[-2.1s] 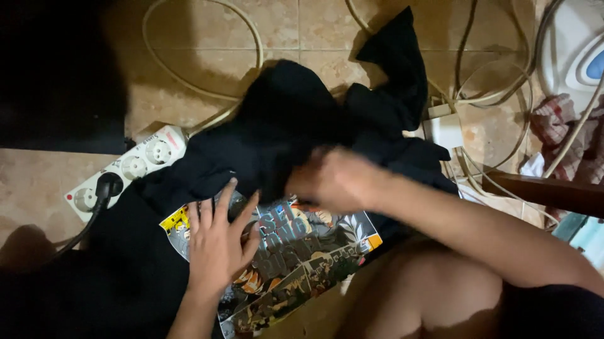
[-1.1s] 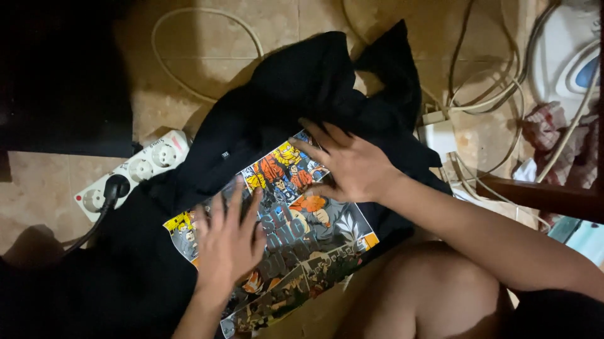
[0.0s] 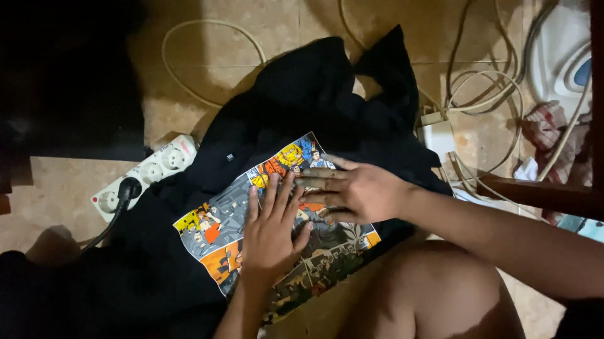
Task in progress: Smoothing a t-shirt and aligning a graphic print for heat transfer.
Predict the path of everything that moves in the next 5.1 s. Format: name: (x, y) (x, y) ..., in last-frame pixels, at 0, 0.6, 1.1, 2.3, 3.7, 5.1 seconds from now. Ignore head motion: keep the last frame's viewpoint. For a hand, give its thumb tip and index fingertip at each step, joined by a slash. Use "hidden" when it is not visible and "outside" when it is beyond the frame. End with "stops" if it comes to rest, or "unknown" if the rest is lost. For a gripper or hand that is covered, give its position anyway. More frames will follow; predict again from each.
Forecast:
left hand: (311, 222)/(300, 184) (296, 218)/(292, 212) (308, 210)/(299, 207) (310, 199)/(302, 199) (288, 220)/(304, 205) (273, 211)/(261, 180)
right hand: (326, 222)/(302, 199) (327, 193)/(317, 179) (320, 184)/(323, 182) (318, 193)/(325, 190) (316, 193)/(328, 192) (317, 215)/(307, 182)

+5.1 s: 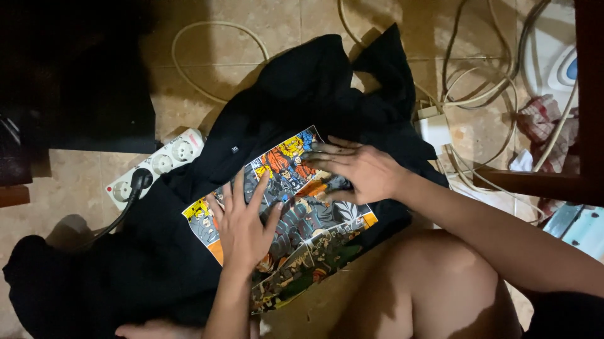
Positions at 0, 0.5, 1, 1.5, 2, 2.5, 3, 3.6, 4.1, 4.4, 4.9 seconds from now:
left hand: (277, 201)/(266, 171) (295, 211)/(264, 168) (320, 220)/(323, 186) (293, 205)/(284, 173) (298, 217)/(293, 183) (272, 202)/(254, 173) (292, 218)/(280, 183) (179, 214)/(183, 185) (316, 232)/(304, 192) (327, 256)/(312, 195) (329, 270)/(313, 200)
right hand: (318, 202)/(309, 171) (333, 216)/(303, 168) (330, 215)/(304, 165) (331, 219)/(304, 165) (331, 217)/(305, 166) (331, 217)/(306, 166) (330, 216)/(305, 165) (328, 211)/(302, 164) (330, 215)/(302, 165) (332, 216)/(303, 168) (345, 222)/(302, 169)

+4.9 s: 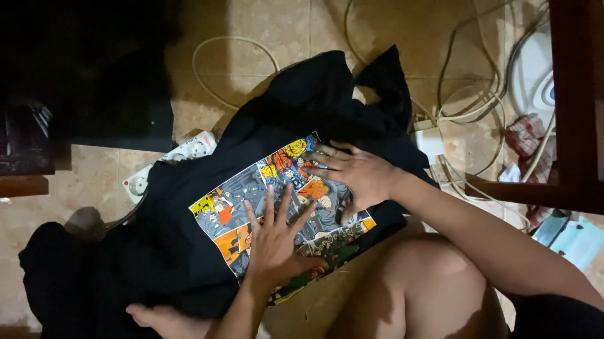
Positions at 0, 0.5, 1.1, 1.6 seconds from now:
left hand: (328, 267)/(315, 199) (312, 226)/(307, 192) (277, 205)/(259, 175) (265, 238)/(255, 212)
right hand: (345, 224)/(306, 171) (330, 213)/(304, 170) (327, 213)/(306, 170) (317, 204)/(299, 163)

